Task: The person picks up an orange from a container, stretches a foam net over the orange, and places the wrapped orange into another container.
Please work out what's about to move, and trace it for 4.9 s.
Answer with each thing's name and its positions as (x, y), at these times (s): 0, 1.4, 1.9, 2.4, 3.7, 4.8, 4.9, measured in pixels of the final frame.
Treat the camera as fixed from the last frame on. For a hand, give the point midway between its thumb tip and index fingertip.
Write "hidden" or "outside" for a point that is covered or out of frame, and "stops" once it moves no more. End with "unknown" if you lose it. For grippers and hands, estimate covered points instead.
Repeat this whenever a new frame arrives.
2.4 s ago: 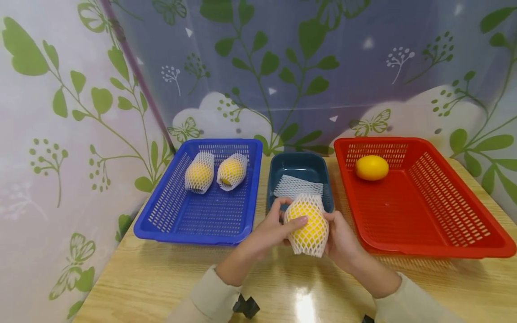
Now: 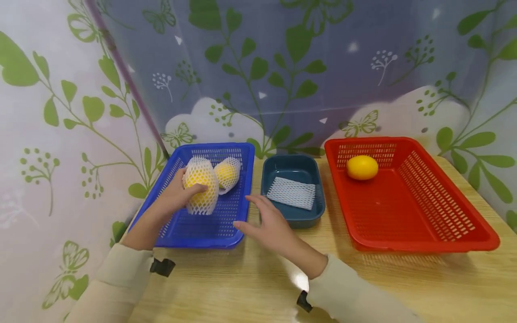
orange wrapped in white foam net: (200, 186) (191, 202) (191, 202) (187, 208) stops
left hand: (204, 176) (195, 197) (194, 189) (192, 177) (310, 205) (359, 220) (359, 220)
right hand: (242, 206) (230, 212) (230, 211) (233, 203) (342, 176) (351, 163) (351, 164)

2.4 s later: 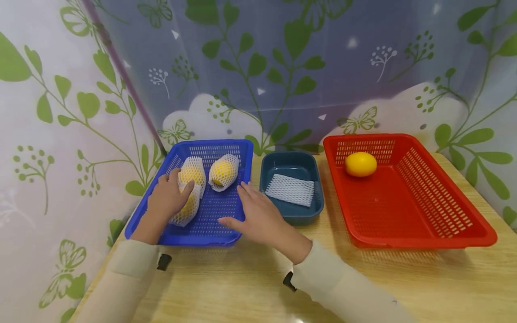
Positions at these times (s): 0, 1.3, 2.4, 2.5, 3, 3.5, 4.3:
yellow orange: (360, 164) (360, 164) (357, 163) (356, 164) (356, 164) (355, 164) (358, 149)
left hand: (190, 175) (309, 202) (358, 217) stops
right hand: (232, 201) (341, 174) (350, 160) (349, 161) (348, 163) (350, 163) (354, 148)

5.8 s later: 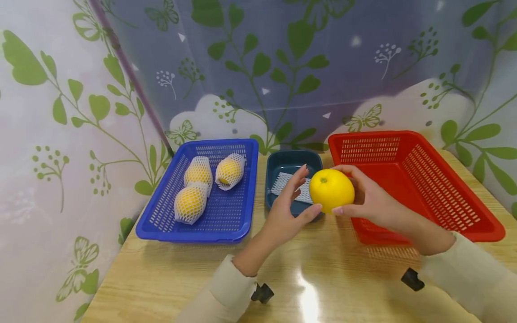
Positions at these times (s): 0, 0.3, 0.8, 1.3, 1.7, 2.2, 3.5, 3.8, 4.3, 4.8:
yellow orange: (332, 190) (319, 207) (306, 220) (301, 235) (299, 242) (300, 244) (301, 249) stops
left hand: (311, 183) (307, 196) (302, 209) (298, 225) (296, 233) (299, 234) (300, 239) stops
right hand: (327, 189) (316, 203) (306, 215) (299, 229) (298, 237) (298, 239) (292, 183) (288, 177) (289, 180) (295, 188)

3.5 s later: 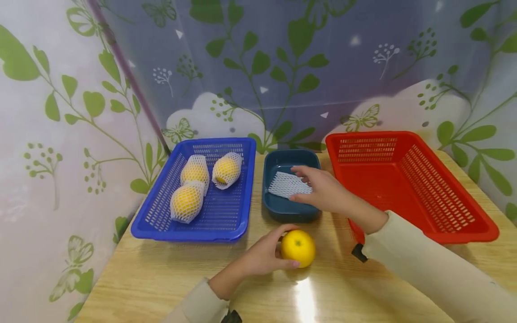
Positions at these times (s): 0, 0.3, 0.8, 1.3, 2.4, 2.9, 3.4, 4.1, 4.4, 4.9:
white foam net sleeve: (288, 186) (288, 186) (286, 187) (287, 187) (282, 184) (278, 179) (282, 176) (285, 185) (283, 194) (287, 202)
left hand: (297, 239) (297, 240) (296, 241) (297, 241) (297, 241) (298, 240) (298, 240) (279, 209) (268, 195) (270, 201)
right hand: (290, 183) (285, 176) (286, 179) (293, 188) (293, 186) (289, 179) (296, 179) (300, 191) (303, 201) (304, 208)

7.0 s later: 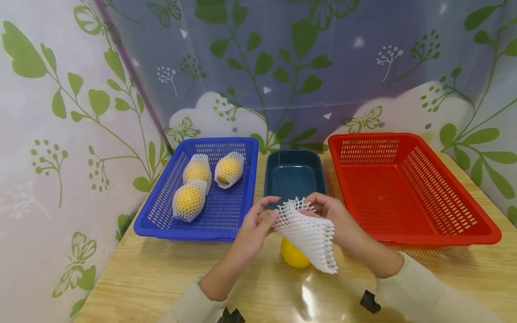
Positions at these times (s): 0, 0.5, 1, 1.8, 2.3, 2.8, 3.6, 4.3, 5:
yellow orange: (296, 251) (296, 251) (296, 251) (296, 251) (298, 249) (299, 249) (298, 240) (297, 206) (297, 189)
white foam net sleeve: (307, 233) (311, 232) (304, 240) (298, 248) (298, 248) (298, 249) (297, 238) (295, 202) (294, 185)
left hand: (278, 204) (286, 222) (286, 236) (281, 238) (280, 235) (281, 240) (281, 229) (276, 197) (280, 182)

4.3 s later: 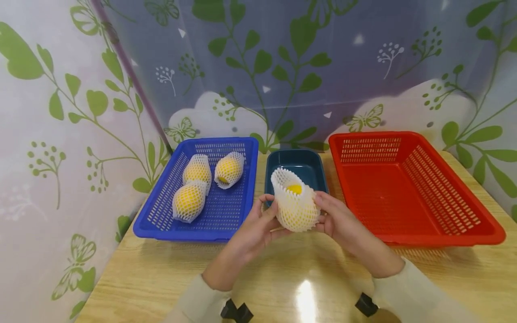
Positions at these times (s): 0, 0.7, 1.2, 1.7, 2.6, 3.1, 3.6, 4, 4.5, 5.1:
yellow orange: (296, 207) (297, 189) (295, 192) (295, 191) (293, 190) (294, 190) (299, 189) (293, 189) (300, 191) (298, 190)
white foam net sleeve: (295, 203) (295, 185) (296, 187) (296, 188) (294, 190) (294, 190) stops
left hand: (276, 197) (280, 183) (278, 182) (276, 182) (275, 180) (276, 183) (279, 184) (275, 180) (278, 185) (276, 184)
right hand: (304, 193) (303, 178) (304, 182) (305, 181) (305, 178) stops

